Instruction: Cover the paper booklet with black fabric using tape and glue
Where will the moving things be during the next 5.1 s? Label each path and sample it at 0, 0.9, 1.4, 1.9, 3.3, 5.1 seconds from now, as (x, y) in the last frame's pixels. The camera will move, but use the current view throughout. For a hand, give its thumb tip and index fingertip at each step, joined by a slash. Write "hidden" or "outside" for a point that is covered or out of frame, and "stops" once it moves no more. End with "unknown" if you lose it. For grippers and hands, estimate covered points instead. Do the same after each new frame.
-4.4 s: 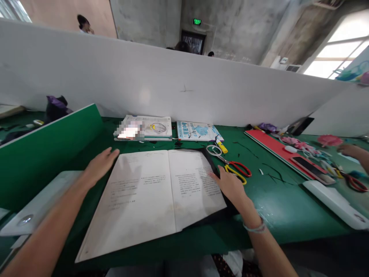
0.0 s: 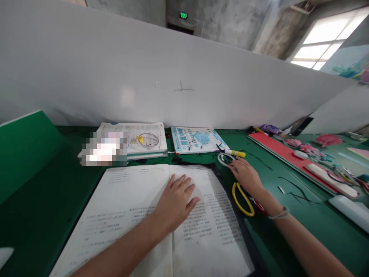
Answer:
black fabric sheet: (242, 227) (242, 227) (237, 216) (239, 219) (242, 225) (252, 245)
left hand: (199, 199)/(196, 187) (173, 177)/(174, 167) (173, 178)/(174, 169) (186, 191)/(189, 184) (186, 191)/(189, 176) (186, 190)/(188, 176)
right hand: (230, 167)/(229, 167) (241, 167)/(237, 162) (218, 175)/(212, 170) (243, 148)/(238, 145) (213, 172)/(206, 164) outside

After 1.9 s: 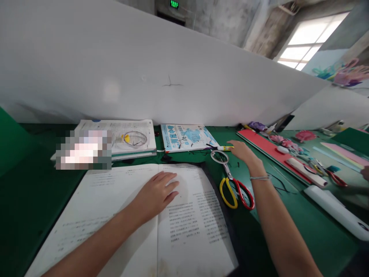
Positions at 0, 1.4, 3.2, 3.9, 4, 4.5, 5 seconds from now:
yellow glue stick: (226, 148) (226, 148) (226, 148) (226, 148) (226, 148) (227, 145) (186, 159)
black fabric sheet: (226, 215) (230, 221) (238, 239) (232, 230) stops
left hand: (175, 191)/(179, 183) (175, 190)/(178, 175) (176, 189)/(178, 176) (176, 190)/(179, 180) (176, 190)/(179, 181) (173, 187)/(178, 180) (173, 188)/(174, 187)
right hand: (232, 146)/(227, 142) (203, 170)/(196, 162) outside (235, 181)/(229, 170) (236, 159)/(231, 151) (224, 149)/(224, 143) (184, 154)/(189, 156)

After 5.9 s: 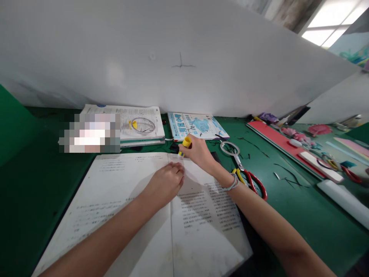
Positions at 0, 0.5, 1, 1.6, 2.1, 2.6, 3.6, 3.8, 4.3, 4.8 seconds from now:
yellow glue stick: (184, 146) (188, 147) (194, 146) (167, 120) (88, 159) (91, 150) (197, 140) (201, 137) (172, 157) (196, 140)
right hand: (180, 145)/(188, 146) (185, 145)/(192, 146) (190, 145)/(197, 146) (170, 132)/(168, 131) (98, 163)/(84, 160) (99, 155)/(86, 146) (193, 138)/(193, 139) (201, 130)/(201, 135) (178, 147)/(166, 148) (207, 121)/(204, 136)

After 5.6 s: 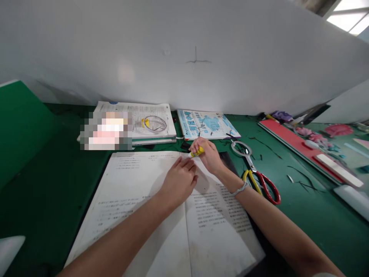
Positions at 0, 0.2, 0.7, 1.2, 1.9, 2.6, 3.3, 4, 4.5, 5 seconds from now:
yellow glue stick: (195, 152) (196, 152) (196, 151) (200, 152) (213, 151) (239, 132) hidden hidden hidden (200, 126)
black fabric sheet: (255, 225) (255, 225) (255, 225) (255, 225) (255, 225) (255, 225) (257, 214) (257, 219) (258, 222) (259, 225)
right hand: (197, 142)/(200, 151) (195, 144)/(197, 151) (195, 143)/(196, 150) (199, 142)/(200, 149) (210, 142)/(213, 147) (227, 128)/(232, 133) (199, 147)/(201, 143) (185, 145)/(189, 139) (178, 141)/(183, 136) (189, 133)/(196, 128)

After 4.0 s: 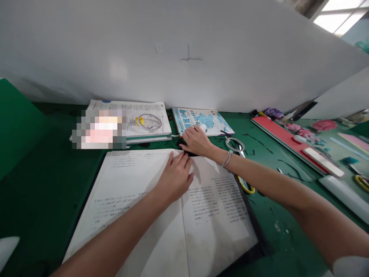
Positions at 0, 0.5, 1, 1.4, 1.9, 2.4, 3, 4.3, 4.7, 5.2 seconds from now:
yellow glue stick: hidden hidden (194, 124) (201, 138) (246, 175) (245, 199) (245, 208) (219, 261) (234, 256) (266, 247)
left hand: (194, 172)/(192, 159) (193, 171)/(192, 160) (193, 172)/(192, 160) (192, 171)/(192, 160) (196, 170)/(198, 166) (237, 210)/(230, 210) (241, 216)/(225, 206) (198, 243)/(198, 233) (201, 246)/(199, 227) (201, 246)/(199, 227)
right hand: (180, 142)/(184, 137) (173, 139)/(178, 134) (184, 131)/(190, 126) (198, 135)/(202, 132) (250, 140)/(257, 158) (247, 174)/(244, 182) (247, 172)/(253, 184) (214, 217)/(221, 239) (228, 215)/(238, 240) (258, 211)/(267, 234)

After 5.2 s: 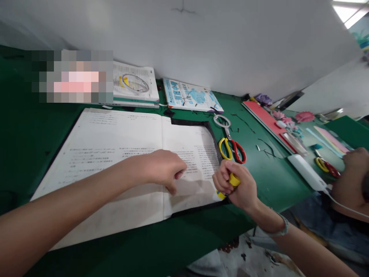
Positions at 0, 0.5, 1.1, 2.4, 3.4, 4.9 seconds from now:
yellow glue stick: (227, 188) (234, 181) (229, 181) hidden (218, 151) (196, 155)
black fabric sheet: (218, 152) (218, 152) (222, 157) (228, 184) (228, 189) (228, 189)
left hand: (174, 193)/(174, 179) (174, 193)/(173, 180) (178, 216)/(178, 216) (161, 194)/(152, 185) (206, 152)/(200, 159) (207, 151)/(203, 162)
right hand: (226, 162)/(230, 179) (242, 150)/(246, 168) (216, 174)/(224, 182) (179, 172)/(179, 174) (243, 99)/(226, 127) (207, 124)/(193, 143)

